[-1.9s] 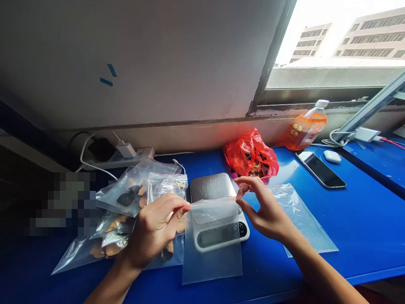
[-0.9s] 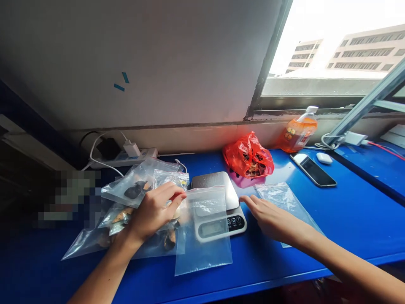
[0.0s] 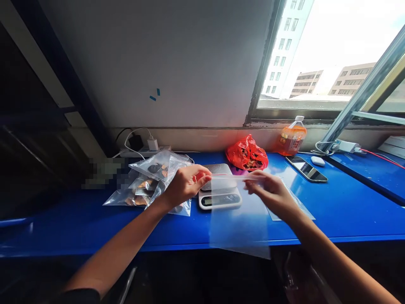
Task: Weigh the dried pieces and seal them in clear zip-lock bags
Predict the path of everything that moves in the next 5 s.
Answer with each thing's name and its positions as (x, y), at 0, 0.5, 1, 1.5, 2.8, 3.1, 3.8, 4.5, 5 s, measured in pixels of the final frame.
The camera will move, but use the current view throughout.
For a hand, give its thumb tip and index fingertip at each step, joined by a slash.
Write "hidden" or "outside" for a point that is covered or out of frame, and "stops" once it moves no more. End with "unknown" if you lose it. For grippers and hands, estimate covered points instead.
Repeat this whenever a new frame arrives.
clear zip-lock bag: (239, 213) (286, 200) stops
clear zip-lock bag (for a tan piece): (180, 174) (179, 179) (187, 188) (190, 194) (188, 197) (187, 193) (200, 191) (233, 149) (313, 144)
left hand: (207, 173)/(206, 172) (180, 164)/(181, 162) (203, 176)/(204, 175) (208, 182)/(208, 181) (199, 186)/(201, 187) (192, 177)/(194, 179) (201, 177)/(198, 180) (234, 123)/(235, 128) (260, 142)/(261, 139)
right hand: (247, 182)/(245, 183) (254, 155)/(257, 149) (215, 173)/(213, 174) (211, 181)/(211, 182) (207, 183)/(207, 186) (208, 190)/(207, 194) (215, 167)/(215, 171) (251, 187)/(239, 182) (319, 157)/(324, 153)

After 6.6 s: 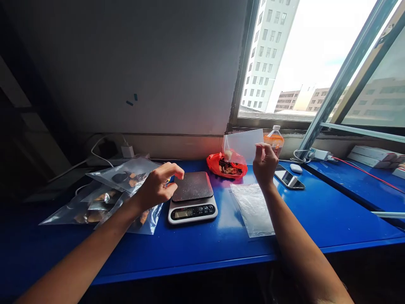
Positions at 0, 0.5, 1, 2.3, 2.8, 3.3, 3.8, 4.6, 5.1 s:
clear zip-lock bag (for a tan piece): (243, 147) (256, 137) (204, 159) (195, 230) (197, 245) (202, 240) (187, 229) (198, 192) (263, 208)
left hand: (171, 182)/(180, 183) (182, 187)/(194, 183) (175, 164)/(178, 166) (195, 186)/(192, 188) (197, 193)/(197, 197) (195, 193)/(190, 203) (184, 184)/(182, 193) (154, 168)/(154, 176) (147, 167)/(141, 160)
right hand: (257, 147)/(253, 147) (273, 143)/(267, 143) (225, 163)/(224, 163) (206, 189)/(203, 183) (202, 194)/(196, 180) (201, 192)/(200, 185) (201, 189)/(202, 184) (200, 181)/(199, 171) (262, 179)/(267, 177)

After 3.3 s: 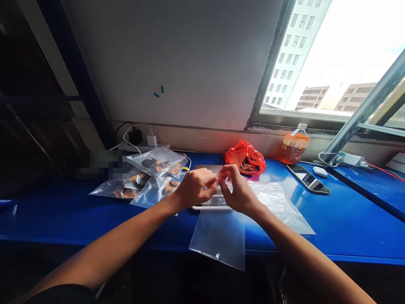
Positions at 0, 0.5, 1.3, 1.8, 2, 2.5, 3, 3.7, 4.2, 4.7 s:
clear zip-lock bag (for a tan piece): (219, 226) (206, 214) (218, 181) (286, 203) stops
clear zip-lock bag (for dark pieces): (156, 161) (156, 161) (156, 161) (159, 161) (163, 162) (170, 164) (177, 172) (181, 179) (188, 186) (194, 194)
left hand: (218, 182)/(212, 190) (208, 172)/(206, 180) (182, 154)/(182, 162) (170, 155)/(163, 148) (166, 157)/(160, 149) (166, 158)/(172, 147) (175, 160)/(181, 155) (181, 166)/(187, 166) (187, 172)/(193, 171) (194, 179)/(201, 181)
right hand: (222, 181)/(222, 175) (223, 179)/(224, 174) (225, 170)/(222, 162) (283, 177)/(288, 176) (275, 190)/(264, 181) (263, 201)/(244, 184) (256, 198)/(236, 177) (201, 182)/(203, 171) (197, 189)/(200, 173) (207, 188)/(205, 173)

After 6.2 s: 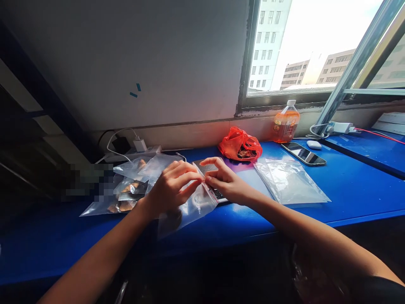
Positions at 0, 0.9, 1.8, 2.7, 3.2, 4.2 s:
clear zip-lock bag (for dark pieces): (189, 207) (188, 208) (193, 204) (186, 215) (187, 212) (191, 218)
right hand: (203, 179)/(202, 168) (202, 176)/(202, 166) (208, 179)/(209, 168) (201, 179)/(202, 169) (201, 182)/(208, 187) (203, 181)/(209, 185)

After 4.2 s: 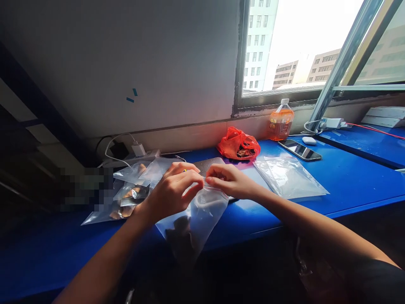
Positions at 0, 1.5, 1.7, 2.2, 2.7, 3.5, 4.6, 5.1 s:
clear zip-lock bag (for dark pieces): (196, 218) (218, 139) (288, 115) (276, 128) (246, 132) (248, 105) (157, 138) (157, 142)
left hand: (200, 185)/(201, 186) (194, 133)/(192, 130) (230, 134)/(226, 122) (244, 142)/(242, 133) (220, 142)/(219, 129) (179, 165)/(180, 158) (145, 151)/(142, 150) (145, 152)/(143, 150)
right hand: (207, 180)/(212, 184) (235, 155)/(233, 150) (284, 139)/(289, 141) (279, 139)/(284, 136) (256, 133)/(258, 130) (263, 95)/(259, 97) (238, 146)/(238, 142) (241, 150)/(242, 146)

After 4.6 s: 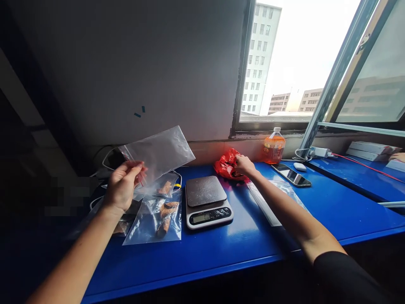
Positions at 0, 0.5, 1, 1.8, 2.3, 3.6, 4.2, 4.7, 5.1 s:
right hand: (234, 168)/(234, 163) (237, 171)/(239, 167) (250, 162)/(251, 162) (245, 166)/(242, 164) (245, 164)/(242, 156) (247, 159)/(245, 156) (254, 161)/(251, 153) (253, 167)/(248, 160) (250, 171)/(244, 163)

